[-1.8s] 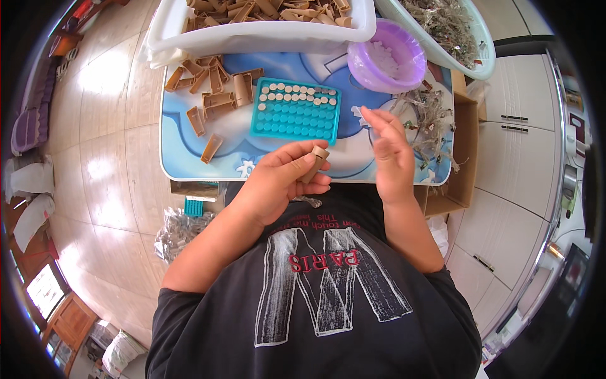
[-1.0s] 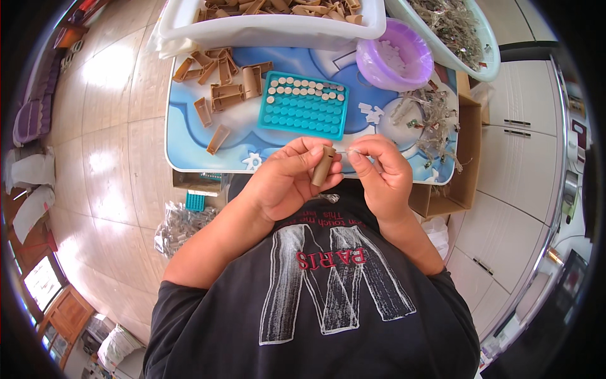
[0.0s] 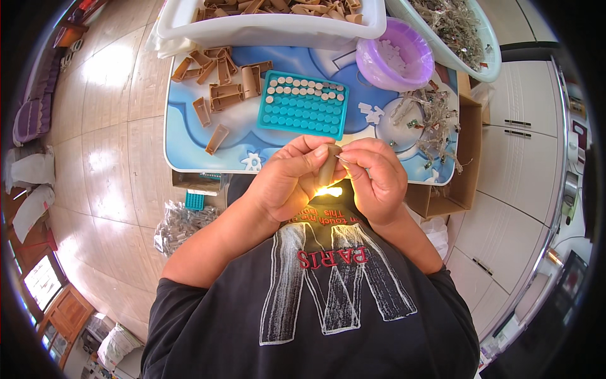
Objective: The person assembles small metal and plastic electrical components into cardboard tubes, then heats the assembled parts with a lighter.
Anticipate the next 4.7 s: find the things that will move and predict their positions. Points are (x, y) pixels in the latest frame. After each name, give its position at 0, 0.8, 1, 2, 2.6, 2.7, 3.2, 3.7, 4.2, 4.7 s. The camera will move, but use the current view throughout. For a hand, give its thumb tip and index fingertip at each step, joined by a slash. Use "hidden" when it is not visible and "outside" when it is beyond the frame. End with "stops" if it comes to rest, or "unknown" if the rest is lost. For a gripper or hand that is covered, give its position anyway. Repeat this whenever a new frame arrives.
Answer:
brown tube with LED string: (328, 165) (325, 161) (327, 163) (437, 160) (460, 179) (460, 178) (481, 178) hidden hidden hidden
small white plastic tab: (339, 157) (348, 138) (338, 152) hidden hidden hidden hidden hidden hidden hidden
LED wire string with green circuit board: hidden hidden hidden hidden hidden hidden hidden (452, 160) (441, 137) (431, 137)
left hand: (322, 145)/(333, 142) (318, 141)/(331, 144) (319, 142)/(334, 145) (290, 112)/(294, 110) (353, 8)/outside (349, 14)/outside outside outside (426, 134)/(430, 117) (413, 126)/(415, 125)
right hand: (345, 159)/(349, 156) (357, 142)/(362, 136) (343, 154)/(347, 148) (460, 160)/(445, 150) (468, 178)/(465, 180) (468, 176)/(465, 178) (489, 180)/(485, 181) (459, 162)/(461, 155) (457, 146)/(460, 141) (464, 132)/(460, 129)

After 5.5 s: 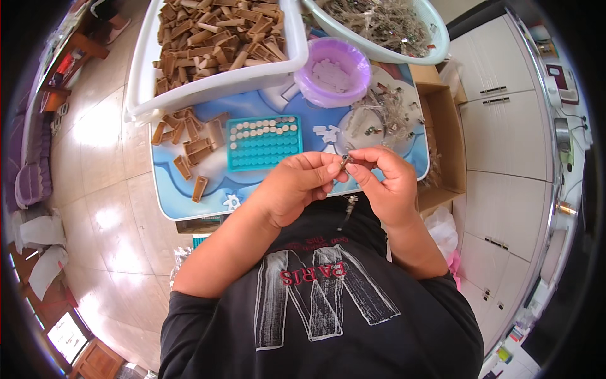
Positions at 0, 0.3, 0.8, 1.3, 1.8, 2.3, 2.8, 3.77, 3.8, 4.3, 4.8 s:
LED wire string with green circuit board: (347, 163) (337, 169) (343, 193) (326, 201) (321, 202) (332, 186) (315, 191) (292, 180) (292, 180) (289, 179) (278, 174)
brown half-tube shell: hidden hidden hidden hidden hidden hidden (298, 189) (293, 189) (293, 189) (292, 192) (281, 180)
small green circuit board piece: (343, 165) (335, 170) (329, 166) stops
left hand: (335, 162)/(342, 165) (329, 168)/(338, 174) (256, 43)/(259, 34) (256, 52)/(254, 43) (258, 56)/(256, 53) (237, 29)/(232, 29) (292, 191)/(297, 183) (283, 180)/(297, 164) (283, 180)/(297, 164) (285, 181)/(300, 168) (271, 171)/(282, 162)
right hand: (353, 165)/(355, 155) (347, 162)/(349, 160) (347, 180)/(341, 184) (326, 188)/(326, 194) (319, 190)/(320, 195) (335, 174)/(330, 178) (318, 181)/(315, 183) (299, 175)/(301, 170) (299, 175)/(301, 170) (298, 178)/(296, 174) (295, 197)/(300, 183)

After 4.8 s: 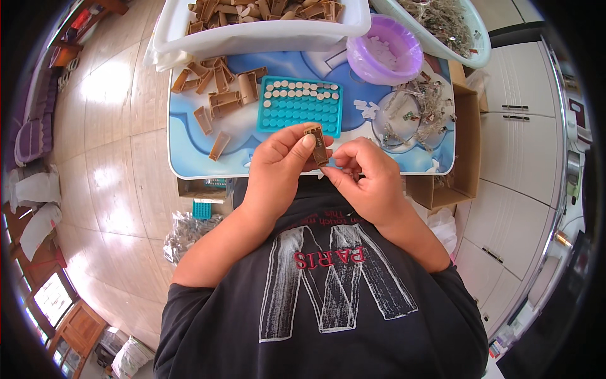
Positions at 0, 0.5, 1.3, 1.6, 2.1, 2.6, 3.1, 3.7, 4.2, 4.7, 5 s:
LED wire string with green circuit board: (315, 140) (311, 136) (291, 147) (286, 144) (286, 139) (288, 137) (289, 137) (289, 138) (290, 137) (289, 139) (284, 138)
brown half-tube shell: (317, 147) (312, 141) (291, 152) (286, 149) (285, 143) (288, 144) (289, 144) (289, 144) (289, 144) (288, 146) (283, 145)
silver button battery: (335, 96) (335, 96) (335, 96) (335, 96) (335, 98) (283, 135) (288, 135) (288, 134) (288, 132) hidden hidden
silver button battery: (327, 95) (327, 95) (327, 95) (327, 95) (327, 95) (327, 95) (331, 95) (289, 134) (292, 138) hidden hidden
silver button battery: (320, 97) (320, 97) (320, 97) (320, 97) (320, 97) (320, 97) (320, 97) (320, 97) (323, 98) (287, 133) hidden
left hand: (310, 135)/(319, 128) (304, 132)/(313, 123) (283, 140)/(294, 134) (275, 137)/(287, 131) (275, 130)/(288, 123) stops
right hand: (330, 167)/(339, 154) (326, 168)/(325, 162) (307, 171)/(301, 152) (314, 141)/(309, 127) (339, 100)/(344, 97) (293, 141)/(297, 134) (338, 96)/(339, 89) (297, 136)/(300, 131) (328, 100)/(330, 94) (296, 135)/(300, 128) (293, 136)/(291, 129)

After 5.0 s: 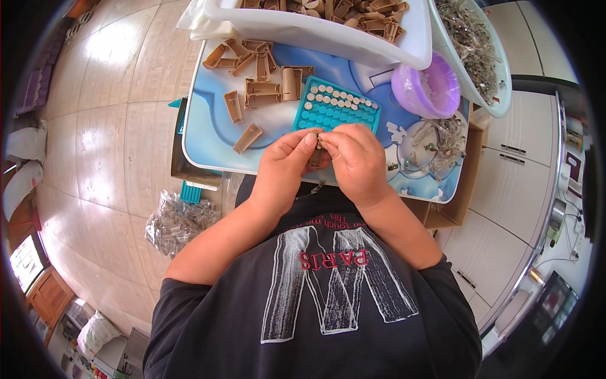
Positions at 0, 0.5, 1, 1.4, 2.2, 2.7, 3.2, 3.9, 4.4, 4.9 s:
LED wire string with green circuit board: (317, 145) (312, 172) (313, 159) (346, 195) (343, 199) hidden hidden hidden (346, 212) (342, 201)
brown half-tube shell: (315, 152) (312, 173) (310, 167) (342, 163) (354, 168) (353, 162) (360, 161) (379, 172) (357, 185) (351, 172)
brown half-tube cover: (247, 138) (247, 138) (333, 135) (355, 159) (375, 166) (365, 164) (366, 160) (383, 169) (362, 184) (356, 171)
left hand: (314, 137)/(325, 132) (310, 170)/(320, 169) (312, 149)/(325, 151) (343, 136)/(352, 146) (357, 140)/(364, 142) (351, 134)/(367, 143) (365, 152)/(374, 145) (365, 178)/(362, 165) (361, 173)/(366, 174) (355, 157)/(363, 160)
right hand: (327, 144)/(329, 139) (280, 134)/(268, 125) (348, 125)/(341, 124) (356, 156)/(359, 138) (358, 183)/(389, 134) (355, 183)/(385, 121) (352, 185)/(379, 120) (393, 175)/(387, 156) (374, 183)/(387, 153) (372, 158)/(397, 128)

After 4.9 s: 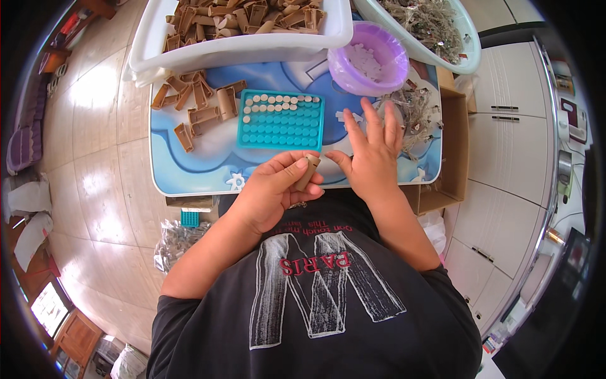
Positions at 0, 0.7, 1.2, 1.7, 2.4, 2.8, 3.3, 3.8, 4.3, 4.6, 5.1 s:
LED wire string with green circuit board: (300, 204) (307, 201) (305, 199) (306, 203) (309, 206) (310, 206) (310, 207) (427, 182) hidden hidden hidden
brown half-tube shell: (304, 173) (301, 169) (299, 176) (305, 175) (309, 178) (308, 177) (311, 178) (463, 165) hidden hidden hidden
brown half-tube cover: (306, 171) (303, 168) (301, 174) (307, 174) (311, 177) (310, 176) (313, 177) (464, 163) hidden hidden hidden
small white plastic tab: hidden (355, 132) (311, 168) (318, 169) (321, 170) (320, 168) (320, 175) (480, 163) hidden hidden hidden
left hand: (302, 157)/(316, 158) (293, 152)/(313, 150) (291, 156)/(309, 155) (300, 156)/(315, 157) (303, 160)/(319, 162) (301, 159)/(318, 161) (308, 161)/(324, 164) (365, 251)/(375, 233) outside/(444, 364) outside/(411, 377) (223, 137)/(226, 122)
right hand: (330, 153)/(349, 115) (358, 142)/(358, 129) (324, 174)/(327, 166) (330, 174)/(327, 165) (327, 175)/(328, 169) (326, 175)/(329, 169) (330, 177)/(332, 167) (486, 162)/(468, 154) (465, 164)/(466, 163) (432, 149)/(439, 141) (297, 197)/(295, 190)

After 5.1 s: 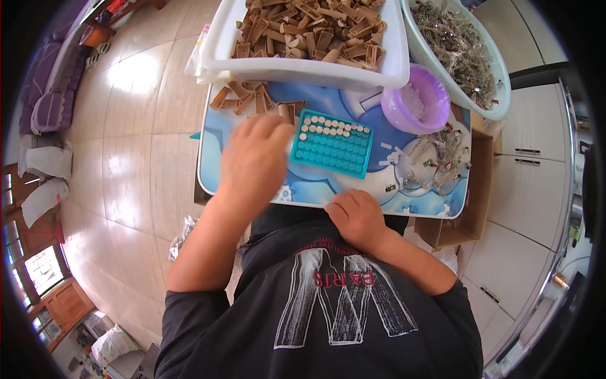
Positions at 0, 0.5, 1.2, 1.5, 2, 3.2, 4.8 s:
brown half-tube shell: hidden hidden hidden hidden (369, 210) hidden (345, 199)
LED wire string with green circuit board: hidden hidden hidden hidden hidden (418, 212) (348, 192)
left hand: (283, 149)/(289, 136) (258, 8)/outside (318, 12)/(305, 9) outside (365, 210)/(365, 207) (358, 189)/(364, 189) (340, 176)/(356, 173)
right hand: (335, 215)/(335, 209) (337, 216)/(337, 211) (335, 216)/(335, 212) (359, 216)/(364, 207) (367, 223)/(375, 212) (424, 190)/(420, 189) (355, 197)/(361, 194)

